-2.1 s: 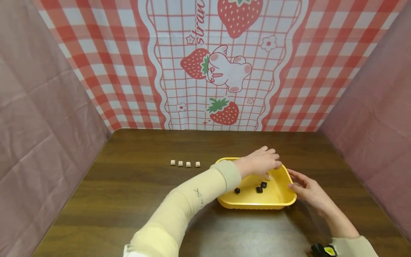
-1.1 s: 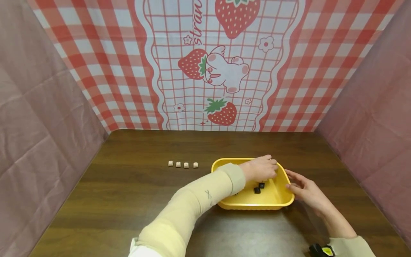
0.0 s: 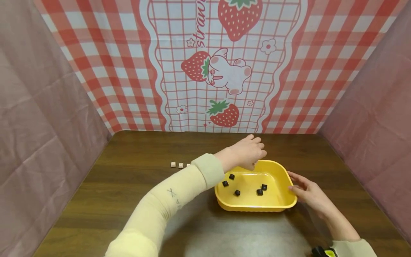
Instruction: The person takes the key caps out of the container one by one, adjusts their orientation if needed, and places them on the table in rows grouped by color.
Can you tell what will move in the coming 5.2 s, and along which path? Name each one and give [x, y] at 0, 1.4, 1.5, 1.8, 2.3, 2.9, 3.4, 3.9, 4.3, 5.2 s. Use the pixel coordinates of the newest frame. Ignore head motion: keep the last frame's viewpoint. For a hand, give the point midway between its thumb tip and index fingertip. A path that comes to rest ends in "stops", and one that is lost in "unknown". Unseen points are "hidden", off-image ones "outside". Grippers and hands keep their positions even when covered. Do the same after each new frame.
white key cap: hidden [205, 153] [198, 153] [186, 156] [170, 160] [166, 163] [167, 163] hidden hidden [165, 163]
left hand: [260, 161] [206, 153] [199, 154] [188, 156] [173, 161] [169, 162] [170, 162] [181, 160] [198, 159] [237, 175]

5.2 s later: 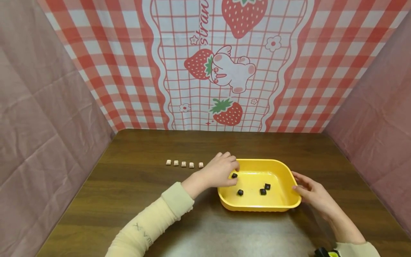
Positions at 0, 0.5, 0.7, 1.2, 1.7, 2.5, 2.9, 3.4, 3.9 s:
black key cap: [240, 192] [240, 191] [240, 190] [240, 191] [238, 184] [219, 164] [208, 168] [203, 174] [202, 175]
left hand: [240, 175] [245, 187] [244, 189] [242, 191] [241, 183] [222, 166] [211, 169] [207, 175] [206, 176]

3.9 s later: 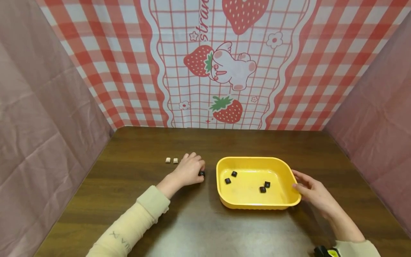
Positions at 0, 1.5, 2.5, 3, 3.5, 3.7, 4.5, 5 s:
black key cap: [227, 181] [227, 181] hidden hidden hidden [232, 175] [216, 165] [199, 164]
left hand: [206, 174] [215, 166] [236, 178] [234, 181] [236, 178] [235, 175] [221, 165] [204, 165]

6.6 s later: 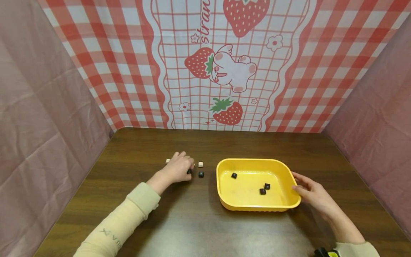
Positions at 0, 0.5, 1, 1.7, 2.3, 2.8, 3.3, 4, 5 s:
black key cap: [234, 175] [234, 175] [234, 175] [234, 175] [234, 175] [234, 175] [235, 176] [235, 178] [228, 166]
left hand: [194, 171] [197, 162] [194, 163] [208, 156] [231, 164] [240, 171] [239, 173] [240, 173] [232, 166]

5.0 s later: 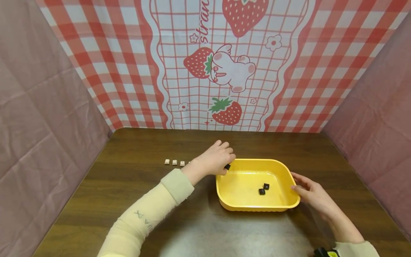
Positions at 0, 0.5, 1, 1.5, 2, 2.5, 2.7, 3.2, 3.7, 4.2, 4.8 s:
black key cap: [227, 166] [217, 161] [197, 160] [183, 168] [181, 172] stops
left hand: [231, 166] [220, 162] [201, 161] [187, 168] [183, 172] [185, 172] [186, 171] [195, 163] [210, 162] [232, 166] [259, 177]

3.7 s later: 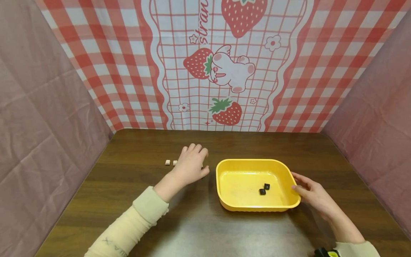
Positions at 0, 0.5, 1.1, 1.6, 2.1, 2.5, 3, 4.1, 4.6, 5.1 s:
black key cap: [262, 191] [262, 191] [262, 191] [262, 191] [263, 191] [264, 194] [261, 193] [241, 176] [225, 170] [207, 169]
left hand: [210, 162] [233, 166] [259, 177] [267, 186] [267, 191] [267, 195] [264, 194] [246, 178] [231, 173] [213, 170]

